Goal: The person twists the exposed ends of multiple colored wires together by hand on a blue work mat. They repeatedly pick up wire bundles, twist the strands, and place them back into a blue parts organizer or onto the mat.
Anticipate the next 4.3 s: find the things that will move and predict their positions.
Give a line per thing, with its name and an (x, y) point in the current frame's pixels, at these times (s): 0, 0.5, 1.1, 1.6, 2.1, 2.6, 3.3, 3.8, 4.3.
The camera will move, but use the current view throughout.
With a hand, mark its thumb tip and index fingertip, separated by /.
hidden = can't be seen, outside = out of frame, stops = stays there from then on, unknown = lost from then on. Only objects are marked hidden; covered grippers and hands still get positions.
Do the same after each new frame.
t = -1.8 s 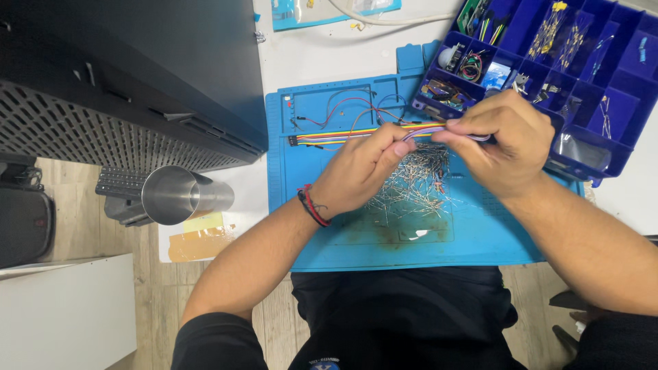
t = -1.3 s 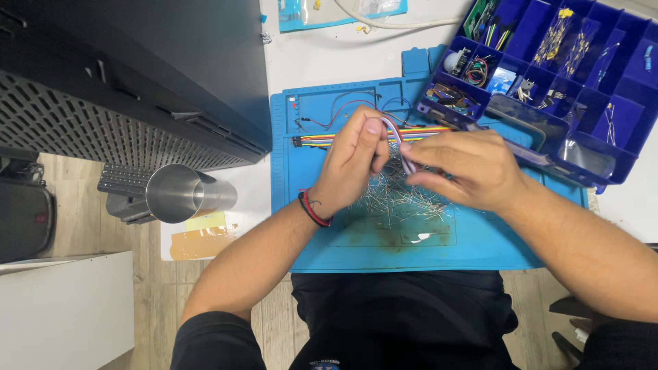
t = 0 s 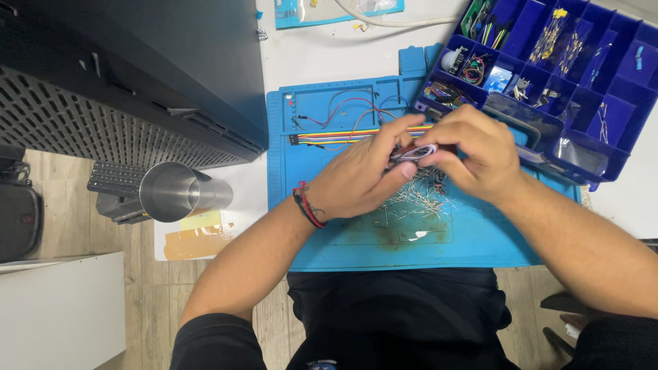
purple and white ribbon cable: (413, 153) (423, 142) (418, 135) (418, 137) (420, 145) (425, 157) (403, 121) (411, 118) (441, 120)
left hand: (410, 167)/(418, 117) (410, 152)/(422, 134) (406, 142)/(408, 103) (405, 136)/(418, 126) (405, 142)/(421, 143) (411, 152)/(405, 175) (403, 136)/(397, 159) (402, 146)/(395, 155) (412, 158)/(429, 131)
right hand: (420, 159)/(419, 141) (430, 142)/(426, 127) (430, 131)/(429, 114) (432, 129)/(431, 113) (419, 146)/(419, 133) (421, 159)/(420, 152) (390, 173)/(418, 122) (399, 145)/(405, 119) (406, 158)/(442, 104)

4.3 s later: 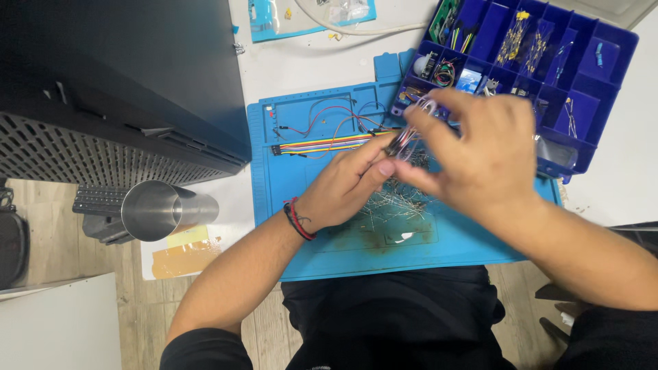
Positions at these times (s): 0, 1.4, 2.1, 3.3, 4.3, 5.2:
purple and white ribbon cable: (411, 125) (493, 46) (489, 35) stops
left hand: (389, 163)/(404, 136) (396, 174)/(393, 142) (351, 126)/(358, 104) (339, 146)/(340, 145) (347, 158)/(341, 157) (387, 148)/(390, 142)
right hand: (383, 164)/(413, 110) (507, 51)/(484, 43) (521, 39)/(497, 21) (442, 135)/(443, 128) (392, 155)/(389, 145) (392, 145)/(392, 144)

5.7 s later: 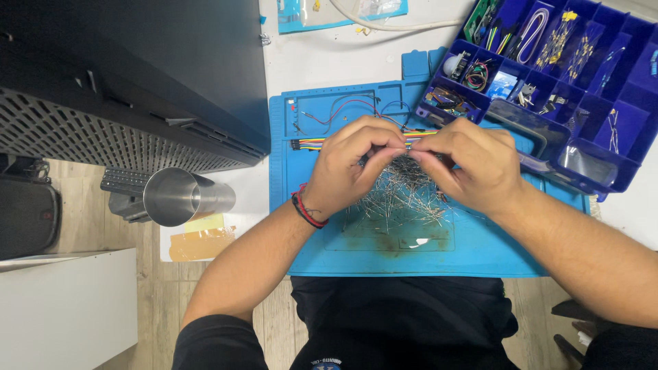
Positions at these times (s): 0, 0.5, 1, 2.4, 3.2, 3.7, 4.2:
left hand: (401, 147)/(403, 146) (402, 145)/(410, 144) (412, 155)/(414, 144) (408, 152)/(410, 145) (407, 152)/(408, 148) (404, 152)/(402, 144) (399, 149)/(401, 140)
right hand: (414, 147)/(414, 147) (415, 142)/(415, 142) (416, 139)/(417, 139) (419, 137)/(421, 142) (413, 141)/(411, 139) (411, 148)/(413, 121) (405, 156)/(410, 112)

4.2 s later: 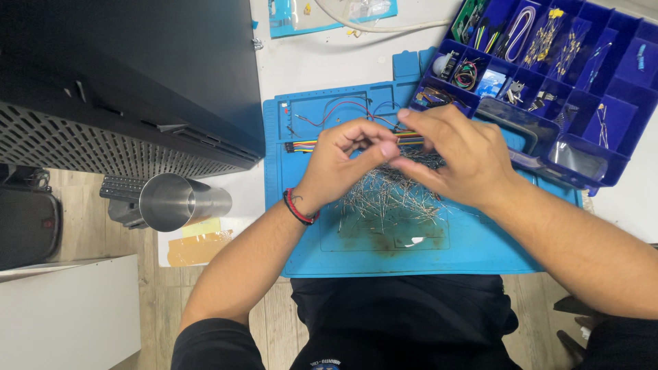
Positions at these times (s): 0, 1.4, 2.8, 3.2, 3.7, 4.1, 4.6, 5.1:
left hand: (391, 149)/(393, 140) (377, 159)/(393, 154) (395, 147)/(398, 145) (400, 146)/(403, 137) (407, 158)/(404, 145) (403, 156)/(406, 151) stops
right hand: (397, 156)/(400, 112) (513, 85)/(548, 91) (410, 171)/(416, 153) (415, 171)/(416, 148) (414, 153)/(417, 148) (417, 148)/(421, 146) (415, 152)/(415, 152) (415, 151)/(415, 150)

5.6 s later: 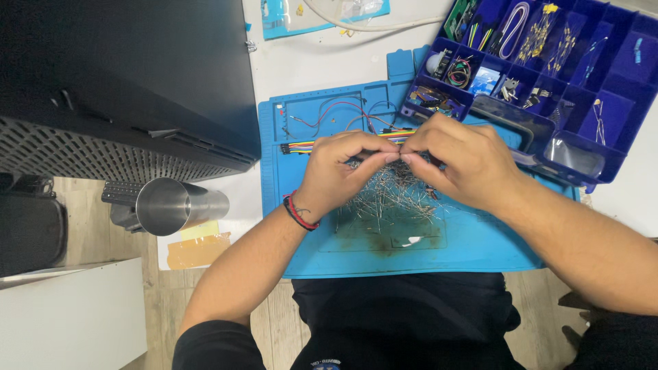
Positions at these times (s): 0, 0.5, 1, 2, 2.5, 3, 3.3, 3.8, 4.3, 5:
left hand: (395, 155)/(395, 152) (394, 156)/(400, 156) (398, 158)/(400, 146) (395, 158)/(395, 155) (401, 163)/(399, 159) (402, 162)/(400, 158) (401, 162)/(401, 158) (394, 158)/(393, 150) (391, 160)/(393, 150) (379, 141)/(388, 138)
right hand: (407, 151)/(405, 152) (408, 152)/(409, 152) (410, 145)/(408, 144) (409, 147)/(413, 140) (407, 156)/(400, 150) (408, 153)/(404, 151) (411, 152)/(405, 150) (403, 161)/(401, 122) (391, 170)/(390, 126) (537, 66)/outside

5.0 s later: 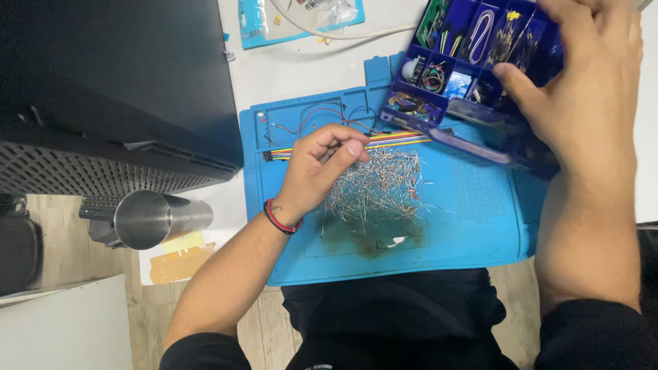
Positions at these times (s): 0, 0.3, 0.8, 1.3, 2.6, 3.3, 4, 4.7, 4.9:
rainbow jumper wire bundle: (374, 142) (374, 142) (374, 142) (374, 142) (362, 144) (355, 147) stops
left hand: (357, 146)/(366, 143) (356, 145)/(364, 144) (366, 150)/(366, 152) (357, 152)/(362, 138) (354, 143)/(359, 131) (340, 146)/(354, 141) (356, 152)/(353, 146) (358, 154)/(355, 150) (357, 145)/(355, 144)
right hand: (499, 70)/outside (502, 65)/outside (497, 64)/(541, 71) (491, 71)/(517, 116) (443, 99)/(464, 100) (408, 133)/(410, 124) (397, 153)/(384, 145) (386, 151)/(378, 143) (383, 156)/(378, 143)

